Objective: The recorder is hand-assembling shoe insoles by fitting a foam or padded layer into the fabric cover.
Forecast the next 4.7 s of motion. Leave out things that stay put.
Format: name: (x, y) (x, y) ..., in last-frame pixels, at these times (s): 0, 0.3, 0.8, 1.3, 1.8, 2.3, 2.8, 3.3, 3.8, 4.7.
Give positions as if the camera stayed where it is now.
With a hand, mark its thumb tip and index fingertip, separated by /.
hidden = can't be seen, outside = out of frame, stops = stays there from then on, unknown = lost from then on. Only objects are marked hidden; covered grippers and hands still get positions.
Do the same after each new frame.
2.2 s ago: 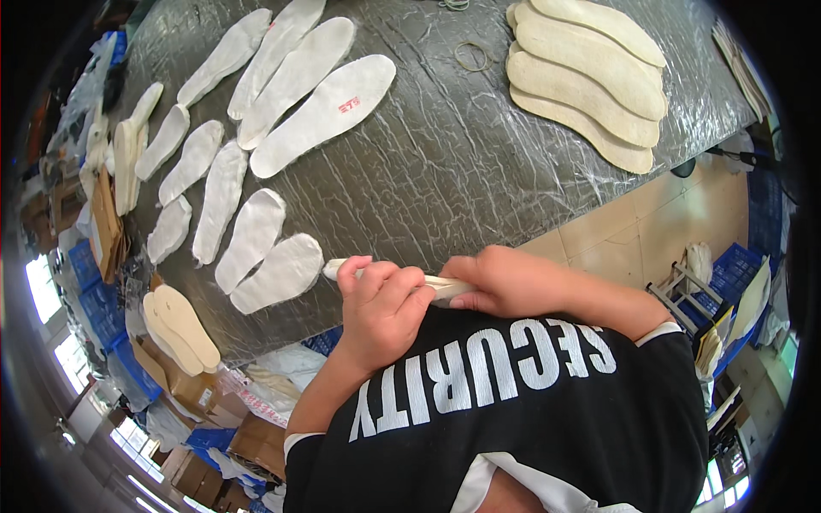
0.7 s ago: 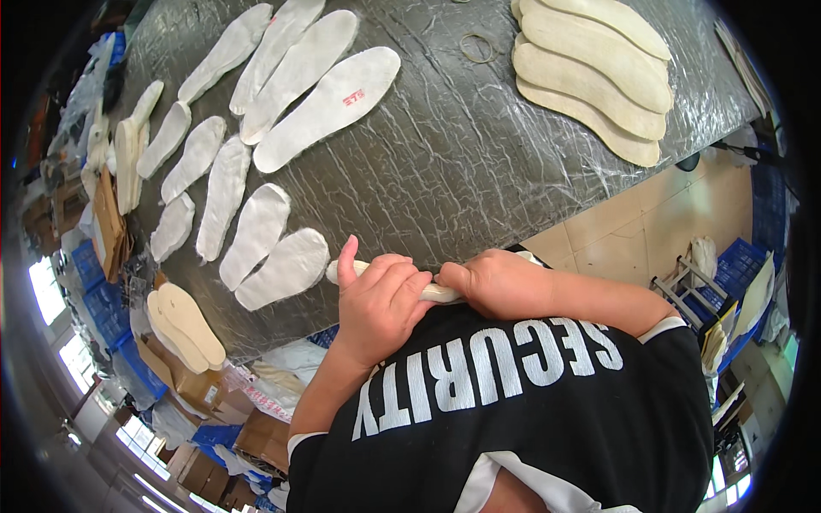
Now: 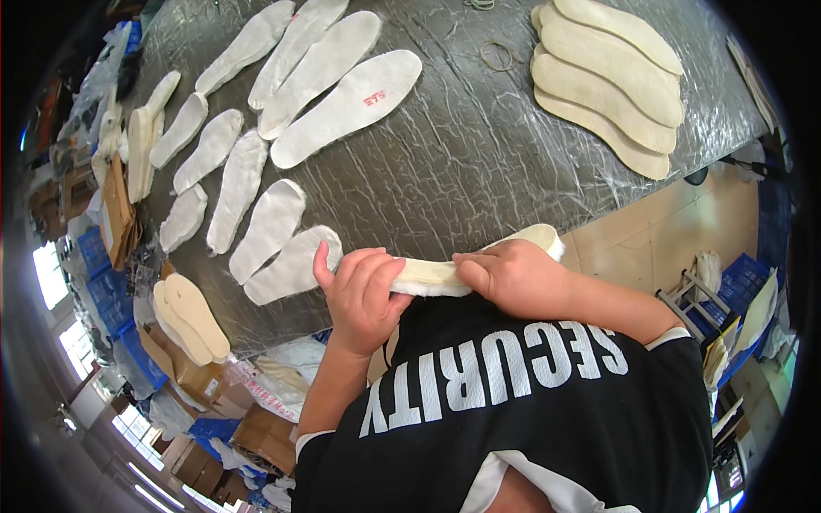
cream insole with white fleece lining: (434, 276) (435, 272) (436, 272) (447, 283) (417, 277) (428, 252) (442, 245) (455, 240) (457, 191) (189, 303)
left hand: (413, 286)/(401, 264) (419, 284)/(411, 266) (404, 278)/(413, 274) (420, 287)/(421, 284) (408, 267)/(377, 235) (384, 274)/(385, 264) (388, 262)/(386, 257) (433, 249)/(430, 229) (450, 242)/(422, 191) (224, 320)/(193, 322)
right hand: (476, 285)/(481, 276) (471, 278)/(476, 269) (470, 289)/(470, 272) (436, 265)/(450, 275) (455, 289)/(454, 272) (495, 259)/(475, 222) (500, 234)/(491, 219) (505, 232)/(496, 218) (466, 244)/(450, 195) (535, 155)/(531, 135)

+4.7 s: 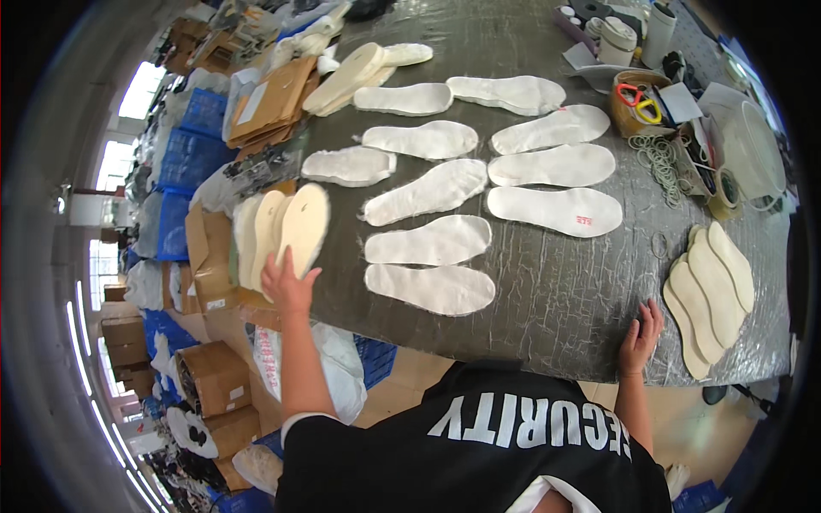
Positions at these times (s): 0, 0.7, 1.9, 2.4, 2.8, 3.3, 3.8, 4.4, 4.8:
cream insole with white fleece lining: (303, 233) (320, 242) stops
white fleece insole cover: (430, 287) (468, 289) (657, 353) stops
cream foam insole marked 6: (716, 292) (716, 292) (716, 295) (667, 278) (592, 314) (567, 320) stops
left hand: (313, 272)/(286, 250) (373, 241)/(362, 238) (678, 310)/(698, 290) (701, 265)/(705, 230) (566, 346)/(590, 304) (543, 336)/(579, 305) (540, 333)/(579, 304) unknown
right hand: (635, 322)/(640, 307) (526, 303)/(527, 300) (723, 326)/(722, 330) (719, 340)/(710, 323) (640, 328)/(633, 308) (606, 351)/(602, 331) (607, 349)/(603, 330) unknown

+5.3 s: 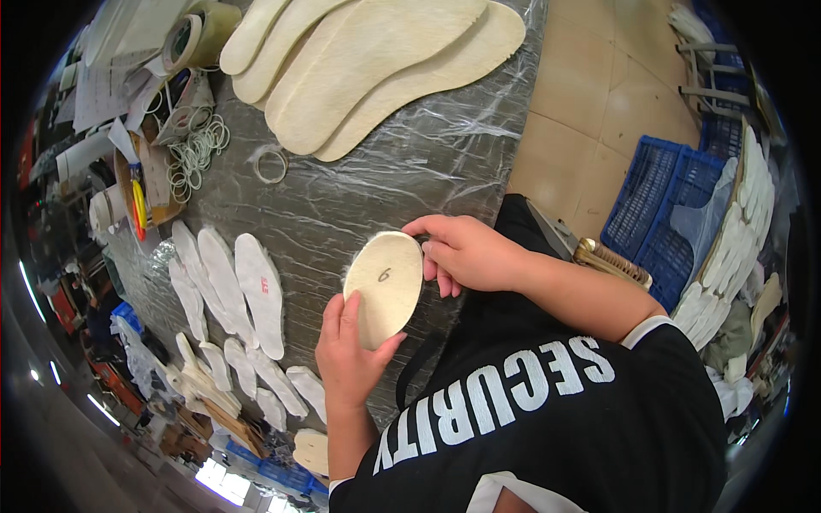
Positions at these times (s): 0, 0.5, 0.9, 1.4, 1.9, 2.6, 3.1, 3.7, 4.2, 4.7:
white fleece insole cover: (348, 322) (348, 322) (348, 322) (286, 289) (286, 290) (251, 353) (300, 350) (289, 365) stops
cream foam insole marked 6: (382, 294) (387, 297) (386, 303) (384, 304) (384, 301) (373, 291) (339, 317) (352, 314) (355, 311) (344, 319)
left hand: (397, 341)/(354, 296) (408, 341)/(365, 296) (410, 341)/(370, 289) (367, 318)/(355, 310) (360, 302)/(357, 303) (351, 351)/(342, 340) (341, 325)/(348, 320) (344, 340)/(345, 335) (342, 343)/(345, 341) (336, 347)/(343, 348)
right hand: (427, 249)/(404, 242) (441, 268)/(422, 238) (439, 325)/(374, 274) (442, 319)/(378, 273) (437, 325)/(384, 271) (367, 352)/(318, 337) (351, 342)/(340, 337) (342, 317)/(341, 309) (343, 312)/(342, 305) (343, 313)/(333, 311)

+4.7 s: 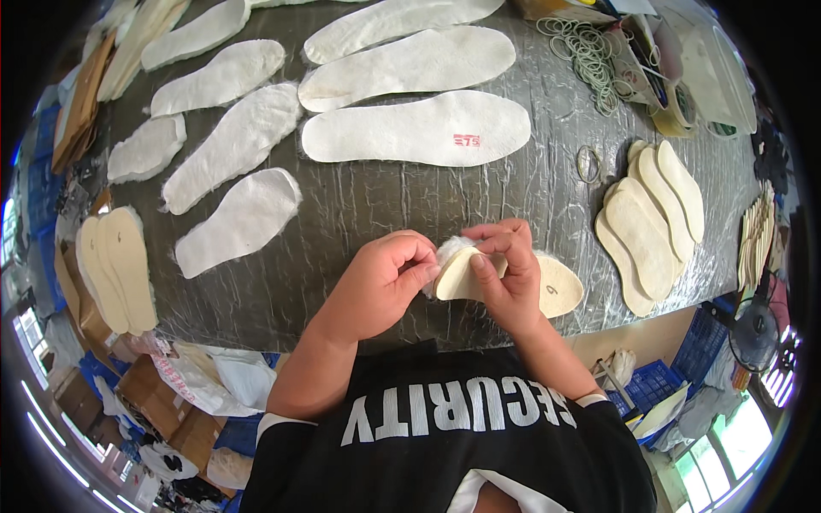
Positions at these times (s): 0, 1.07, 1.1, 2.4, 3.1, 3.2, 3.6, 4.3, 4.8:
white fleece insole cover: (454, 248) (463, 240) (464, 239) (483, 303) (475, 344) (475, 348) (465, 355) (456, 352) (459, 350)
cream foam insole marked 6: (494, 277) (472, 272) (473, 268) (476, 278) (464, 311) (463, 316) (456, 333) (454, 332) (448, 324)
left hand: (431, 266)/(431, 274) (402, 254)/(387, 231) (401, 250)/(380, 223) (453, 306)/(454, 288) (465, 319)/(473, 319) (466, 324)/(472, 325) (437, 346)/(450, 317) (434, 337)/(447, 324) (436, 335)/(443, 331)
right hand: (469, 258)/(478, 251) (459, 286)/(477, 246) (461, 290)/(480, 241) (488, 311)/(490, 284) (469, 352)/(462, 318) (466, 356)/(460, 326) (468, 345)/(473, 340) (458, 357)/(468, 337) (449, 353)/(460, 331)

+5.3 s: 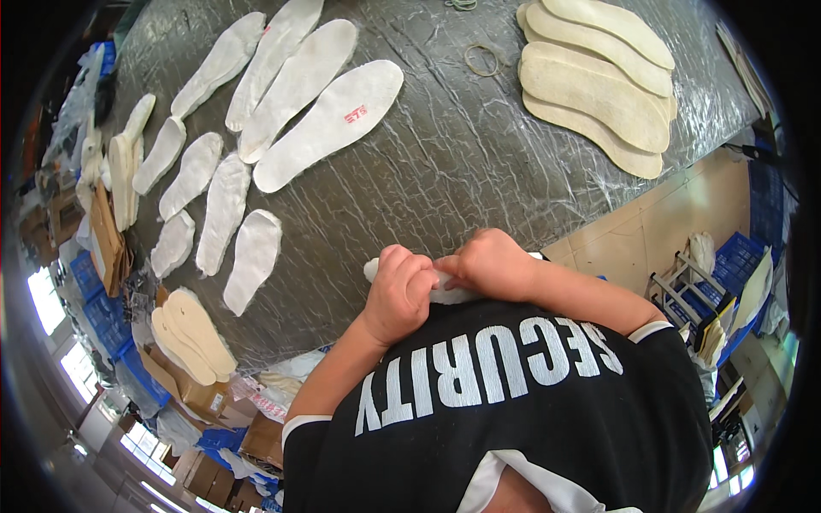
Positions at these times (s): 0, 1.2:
white fleece insole cover: (448, 292) (198, 288)
left hand: (422, 284)/(431, 281) (218, 358)/(209, 352)
right hand: (451, 291)/(444, 270) (493, 173)/(485, 143)

